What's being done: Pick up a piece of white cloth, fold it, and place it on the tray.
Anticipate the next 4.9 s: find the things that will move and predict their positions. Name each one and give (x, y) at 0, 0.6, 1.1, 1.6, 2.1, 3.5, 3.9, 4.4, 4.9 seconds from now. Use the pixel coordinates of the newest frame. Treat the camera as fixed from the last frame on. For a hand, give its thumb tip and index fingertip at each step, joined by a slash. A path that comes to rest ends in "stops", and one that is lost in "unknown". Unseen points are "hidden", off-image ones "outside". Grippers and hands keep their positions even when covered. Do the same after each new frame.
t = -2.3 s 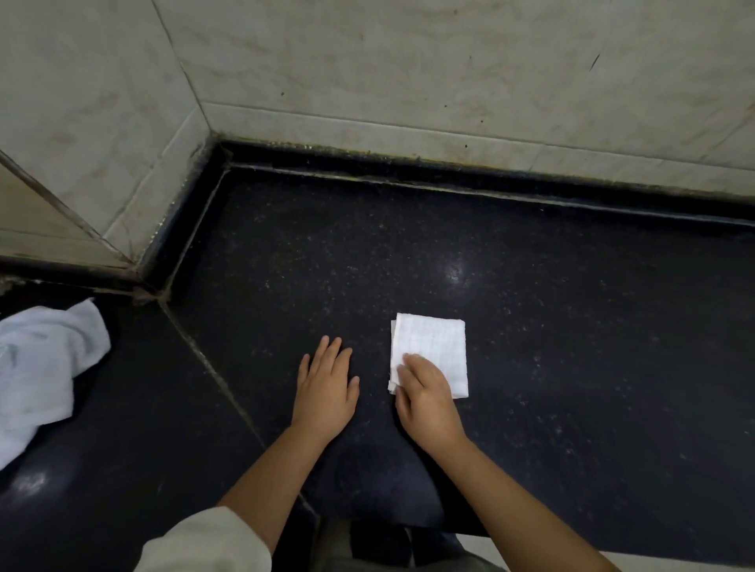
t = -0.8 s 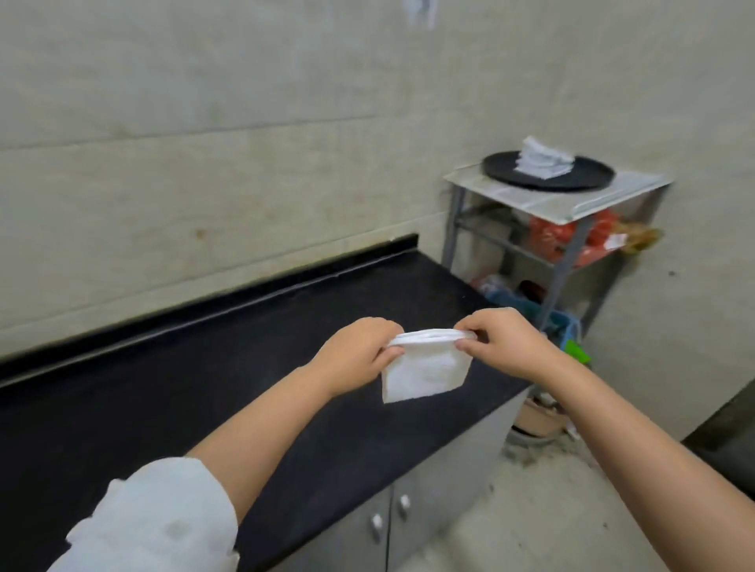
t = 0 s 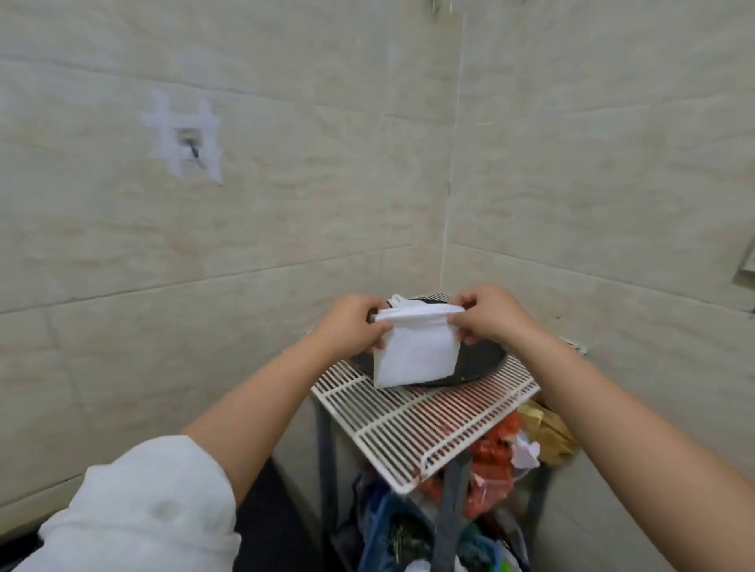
white cloth: (418, 346) (420, 301) (429, 299) hidden hidden hidden hidden hidden hidden
left hand: (384, 320)/(390, 322) (416, 311)/(412, 306) (421, 314)/(412, 302) outside unknown
right hand: (457, 319)/(443, 317) (448, 305)/(437, 306) (446, 310)/(431, 304) outside unknown

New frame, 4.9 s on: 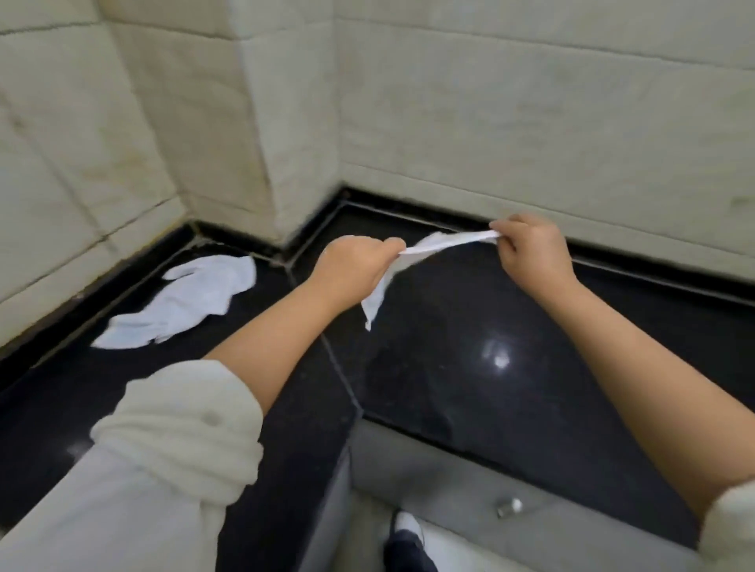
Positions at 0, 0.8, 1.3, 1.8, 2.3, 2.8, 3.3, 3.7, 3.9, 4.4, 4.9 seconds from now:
white cloth: (415, 251) (501, 363) (493, 364) (504, 350) (509, 339) (511, 344) (513, 342) (500, 327) (485, 307) (481, 321) (491, 319)
left hand: (381, 264)/(385, 265) (460, 330)/(454, 339) (455, 315)/(450, 317) (459, 313)/(454, 311) (469, 338)/(459, 341) (478, 323)/(472, 297) (478, 326)/(469, 301) (467, 311)/(462, 287) (436, 302)/(430, 281) (431, 310)/(430, 291) (468, 370)/(470, 344)
right hand: (506, 233)/(495, 226) (566, 354)/(557, 361) (556, 347)/(545, 345) (572, 334)/(564, 335) (569, 376)/(563, 376) (563, 369)/(567, 376) (562, 363)/(568, 357) (547, 323)/(546, 321) (481, 313)/(479, 318) (477, 343)/(474, 329) (514, 335)/(504, 328)

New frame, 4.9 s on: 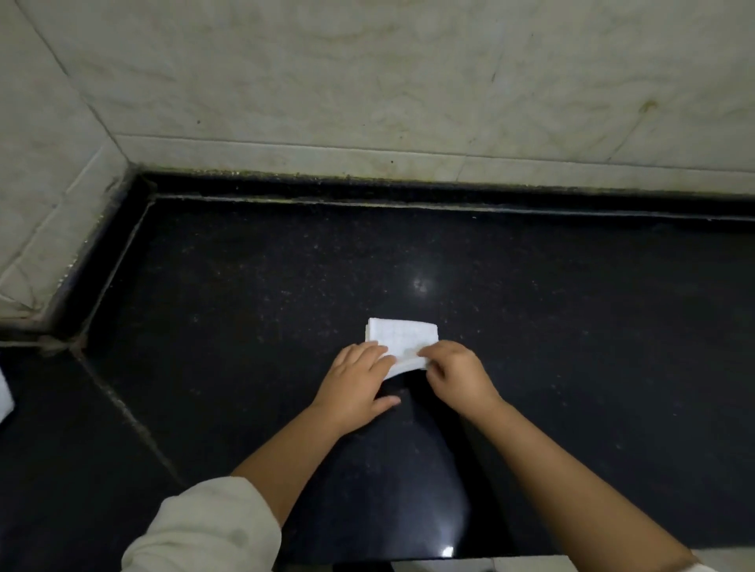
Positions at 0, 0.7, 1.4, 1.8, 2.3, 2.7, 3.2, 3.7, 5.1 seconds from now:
white cloth: (401, 342) outside outside outside outside outside outside hidden hidden
white cloth: (5, 399) (5, 399) (5, 399) (5, 399) (5, 399) (5, 399) (5, 399) (5, 399) outside
left hand: (389, 420)/(383, 378) outside outside outside outside outside outside unknown
right hand: (434, 359)/(420, 348) outside outside outside outside outside outside unknown

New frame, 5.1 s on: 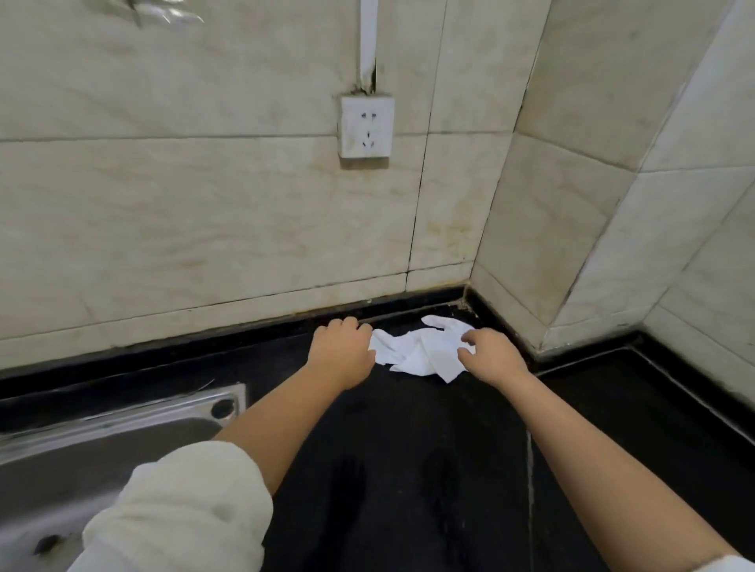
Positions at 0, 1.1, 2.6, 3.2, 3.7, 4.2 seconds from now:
white cloth: (440, 349) (517, 398) outside outside outside outside
left hand: (373, 344)/(364, 326) (450, 391)/(445, 355) outside/(719, 520) outside outside outside
right hand: (461, 348)/(463, 335) (554, 382)/(547, 383) outside outside outside outside

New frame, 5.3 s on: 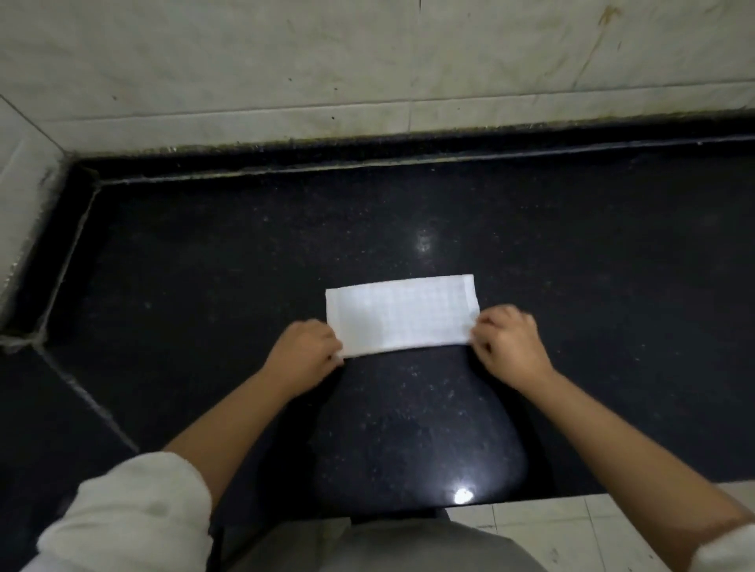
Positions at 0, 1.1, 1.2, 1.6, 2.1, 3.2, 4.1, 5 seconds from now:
white cloth: (402, 315) (353, 315) (354, 319) (356, 321) (413, 330) outside outside outside
left hand: (338, 357)/(324, 364) (291, 324)/(268, 291) (274, 338)/(252, 305) (309, 350)/(305, 316) (391, 354)/(393, 360) outside outside outside
right hand: (478, 338)/(480, 343) (342, 333)/(343, 331) (342, 343)/(340, 339) (404, 370)/(381, 345) (455, 341)/(442, 330) outside outside outside

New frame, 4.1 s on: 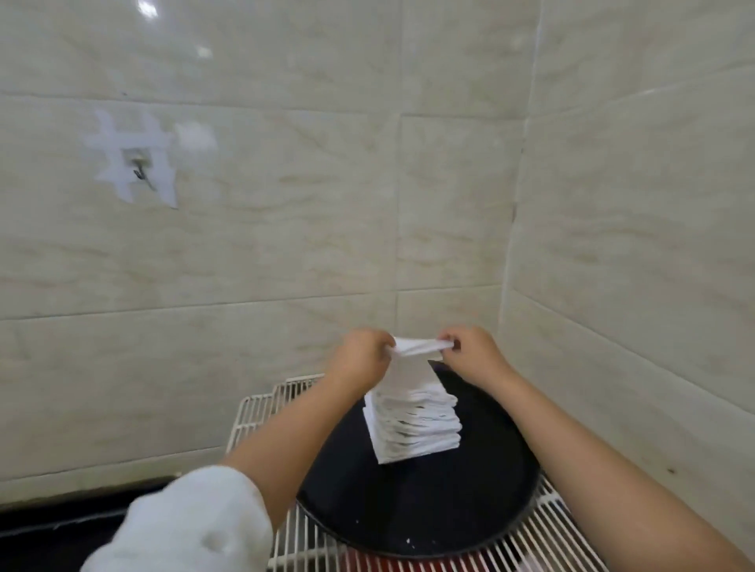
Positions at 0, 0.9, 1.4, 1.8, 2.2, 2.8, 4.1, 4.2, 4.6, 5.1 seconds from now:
white cloth: (413, 360) (334, 439) hidden hidden hidden hidden hidden hidden hidden hidden
left hand: (382, 347)/(392, 340) outside unknown
right hand: (450, 348)/(440, 351) outside unknown

